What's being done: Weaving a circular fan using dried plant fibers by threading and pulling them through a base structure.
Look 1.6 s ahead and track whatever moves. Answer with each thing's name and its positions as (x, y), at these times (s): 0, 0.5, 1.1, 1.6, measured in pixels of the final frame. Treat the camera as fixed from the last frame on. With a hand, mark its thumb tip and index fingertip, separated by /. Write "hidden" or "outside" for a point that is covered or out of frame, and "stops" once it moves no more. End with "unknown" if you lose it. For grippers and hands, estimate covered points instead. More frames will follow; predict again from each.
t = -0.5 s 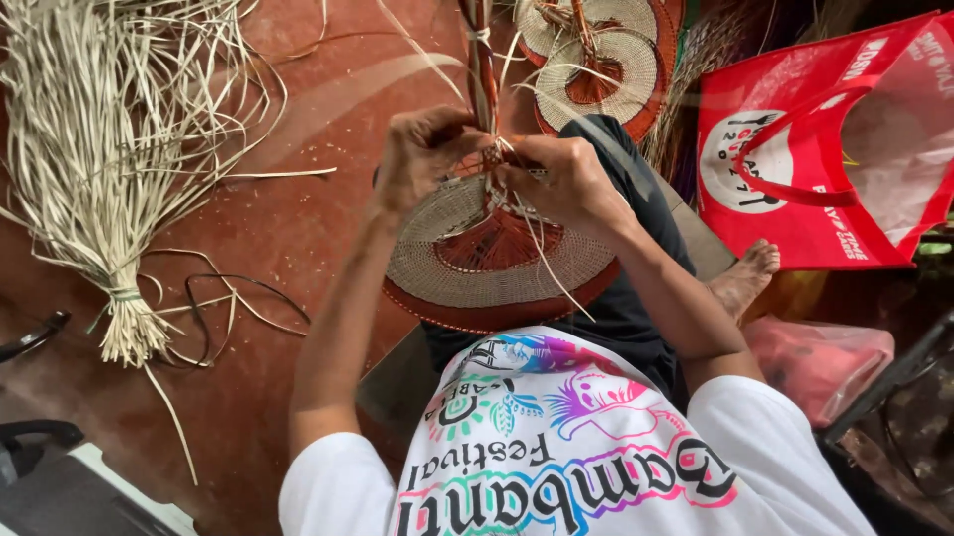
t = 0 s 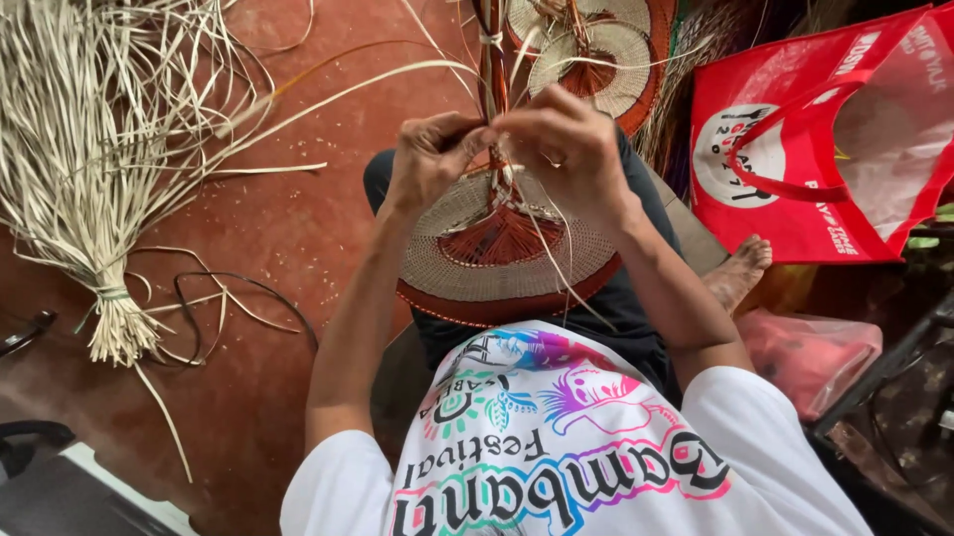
cream fiber strip: (410, 69) (392, 62) (517, 126) (408, 142)
left hand: (493, 136)/(494, 133) (501, 142)/(499, 132) (510, 160)/(502, 156) (501, 149)/(492, 148)
right hand: (511, 135)/(502, 133) (516, 166)/(526, 161) (535, 129)/(506, 122) (503, 225)/(502, 217)

